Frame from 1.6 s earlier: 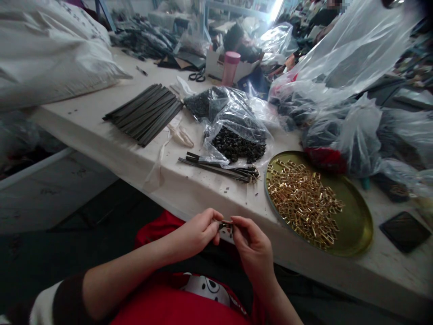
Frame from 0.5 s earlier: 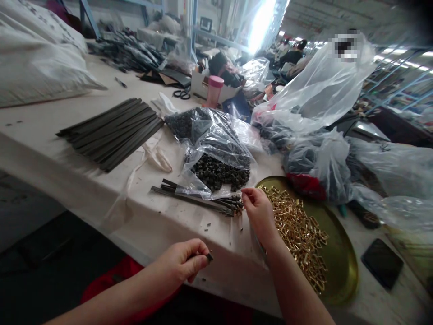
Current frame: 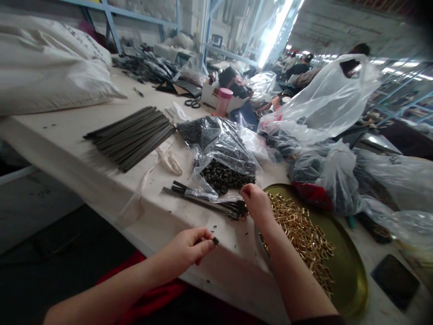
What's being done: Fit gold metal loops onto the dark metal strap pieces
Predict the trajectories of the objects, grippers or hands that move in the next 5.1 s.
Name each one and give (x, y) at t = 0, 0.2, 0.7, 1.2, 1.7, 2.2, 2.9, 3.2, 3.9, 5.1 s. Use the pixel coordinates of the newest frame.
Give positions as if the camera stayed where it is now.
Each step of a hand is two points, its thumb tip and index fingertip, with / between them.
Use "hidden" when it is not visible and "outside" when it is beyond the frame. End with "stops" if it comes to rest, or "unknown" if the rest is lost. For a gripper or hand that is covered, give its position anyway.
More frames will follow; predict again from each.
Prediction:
dark narrow strap: (214, 241) (220, 240) (215, 238) (214, 242) (210, 249) (213, 262) (215, 265) (212, 265) (210, 265) (208, 272)
small black keeper loop: hidden (243, 192) (221, 241) (219, 245) (214, 251) (217, 265) (219, 267) (216, 268) (214, 266) (211, 272)
left hand: (217, 244)/(213, 249) (222, 240)/(217, 246) (221, 241)/(215, 244) (217, 248)/(214, 250) (211, 252)/(209, 258) (212, 266)/(210, 268) (215, 271)/(214, 277) (213, 270)/(213, 275) (211, 269)/(210, 274) (210, 275)/(209, 279)
right hand: (243, 192)/(241, 193) (245, 192)/(244, 192) (221, 248)/(225, 241) (220, 253)/(220, 252) (217, 255)/(217, 257) (221, 257)/(220, 271) (221, 273)/(217, 258) (221, 271)/(216, 258) (214, 271)/(217, 262) (214, 275)/(216, 273)

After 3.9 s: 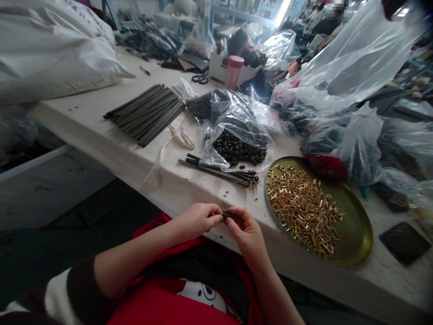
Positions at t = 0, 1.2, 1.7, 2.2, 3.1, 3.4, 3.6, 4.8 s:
dark narrow strap: (223, 215) (221, 221) (221, 228) (222, 233) (220, 215) (218, 214) (219, 217) (222, 234)
gold metal buckle: hidden hidden hidden hidden (230, 214) (227, 213) (228, 215) (232, 230)
small black keeper loop: (226, 215) (224, 221) (225, 226) (226, 232) (235, 219) (233, 218) (233, 218) (227, 232)
left hand: (223, 217)/(223, 223) (223, 223)/(222, 228) (219, 234)/(222, 229) (220, 238)/(222, 233) (232, 220)/(231, 220) (229, 218)/(230, 220) (229, 218)/(230, 222) (223, 240)/(233, 206)
right hand: (227, 217)/(228, 212) (226, 222)/(228, 222) unknown

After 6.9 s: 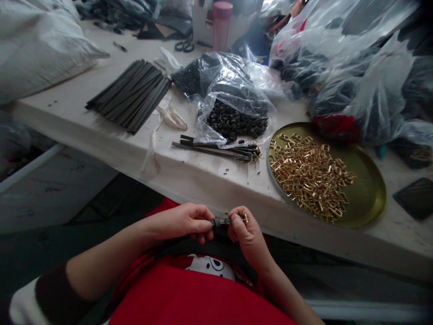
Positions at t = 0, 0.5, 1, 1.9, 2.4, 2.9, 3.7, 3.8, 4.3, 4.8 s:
dark narrow strap: (216, 221) (219, 222) (222, 231) (227, 238) (227, 232) (227, 235) (229, 213) (230, 213) (227, 204) (226, 213)
gold metal buckle: (244, 218) (238, 220) (241, 228) (249, 241) (246, 234) (245, 241) (239, 215) (240, 214) (238, 203) (237, 216)
small black keeper loop: (226, 220) (223, 221) (226, 231) (230, 238) (229, 232) (231, 225) (234, 214) (234, 212) (232, 205) (229, 213)
left hand: (217, 227)/(216, 229) (221, 224)/(213, 234) (220, 234)/(218, 244) (228, 239)/(221, 252) (229, 234)/(221, 249) (231, 240)/(222, 255) (229, 214)/(220, 225) (228, 211)/(219, 223) (228, 208)/(222, 215) (231, 219)/(225, 226)
right hand: (232, 215)/(231, 219) (226, 219)/(225, 222) (230, 228)/(231, 230) (234, 237)/(229, 233) (234, 230)/(229, 224) (234, 236)/(228, 229) (242, 218)/(237, 208) (242, 214)/(238, 206) (239, 208)/(233, 197) (246, 210)/(234, 209)

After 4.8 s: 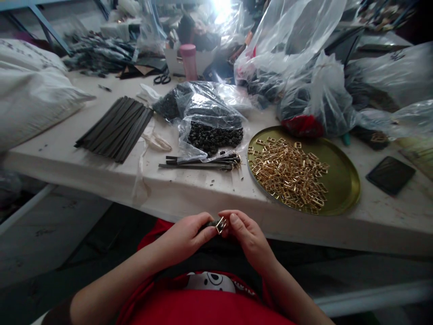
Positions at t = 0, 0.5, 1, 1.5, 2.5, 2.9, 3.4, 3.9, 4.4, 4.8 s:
dark narrow strap: (212, 224) (213, 209) (201, 172) (194, 173) stops
gold metal buckle: (221, 225) (222, 212) (228, 169) (231, 172) stops
dark narrow strap: hidden hidden hidden hidden (216, 221) (216, 219) (212, 217) (212, 225) (211, 214) (212, 202)
left hand: (217, 229)/(214, 236) (215, 210)/(213, 213) (169, 155)/(170, 158) (133, 138)/(130, 137) (212, 233)/(214, 226) (213, 225)/(216, 217) (213, 219)/(213, 219) (212, 229)/(213, 229) (204, 222)/(211, 218) (210, 208)/(211, 208)
right hand: (228, 217)/(219, 218) (218, 215)/(217, 204) (224, 181)/(229, 167) (230, 180)/(231, 169) (227, 205)/(225, 203) (222, 205)/(222, 205) (217, 216)/(214, 217) (217, 226)/(220, 230) (221, 212)/(221, 207) (220, 192)/(219, 190)

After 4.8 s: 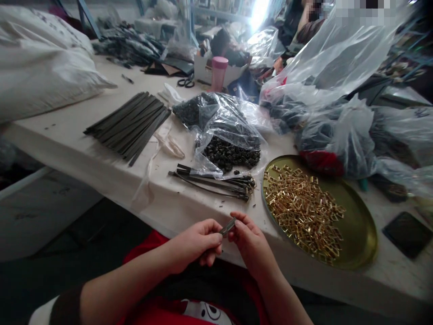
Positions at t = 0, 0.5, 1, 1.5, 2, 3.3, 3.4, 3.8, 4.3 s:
dark narrow strap: (225, 230) (229, 202) (227, 185) (222, 186) (222, 204) (234, 208) (234, 209) (239, 223) (243, 235)
small black keeper loop: (236, 172) (236, 172) (235, 170) (237, 175) (234, 212) (234, 213) (236, 215) (245, 219) (256, 228)
left hand: (223, 239)/(224, 239) (230, 213)/(229, 212) (230, 189)/(230, 194) (226, 190)/(227, 191) (233, 213)/(229, 216) (234, 215)/(233, 218) (237, 216)/(235, 219) (235, 227)/(233, 242) (242, 244)/(237, 255)
right hand: (236, 221)/(232, 216) (245, 193)/(241, 193) (240, 167)/(238, 168) (238, 171)/(237, 171) (239, 212)/(238, 210) (238, 220)/(239, 219) (241, 219)/(242, 214) (251, 225)/(247, 215) (257, 233)/(253, 224)

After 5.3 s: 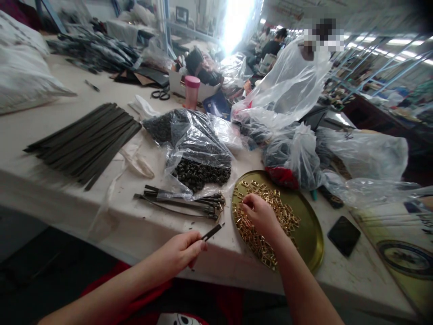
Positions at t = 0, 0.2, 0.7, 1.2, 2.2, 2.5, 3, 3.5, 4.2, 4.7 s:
dark narrow strap: (210, 234) (214, 231) (204, 253) (201, 241) (203, 244) (204, 245) (214, 258) (214, 249) (200, 243) (207, 274)
gold metal buckle: (242, 205) (223, 233) (211, 275) (209, 257) (207, 261) (209, 268) (212, 268) (216, 258) (212, 252) (217, 274)
left hand: (208, 243)/(203, 254) (213, 243)/(208, 255) (211, 272)/(203, 281) (212, 255)/(208, 261) (206, 260)/(206, 262) (205, 265)/(208, 268) (210, 272)/(208, 274) (210, 262)/(210, 259) (210, 258)/(204, 264) (196, 287)/(195, 297)
right hand: (241, 206)/(242, 208) (226, 235)/(225, 237) (215, 273)/(204, 264) (218, 263)/(212, 255) (208, 262)/(207, 255) (215, 268)/(209, 260) (215, 272)/(211, 267) (215, 267)/(215, 258) (214, 257)/(217, 243) (223, 275)/(222, 257)

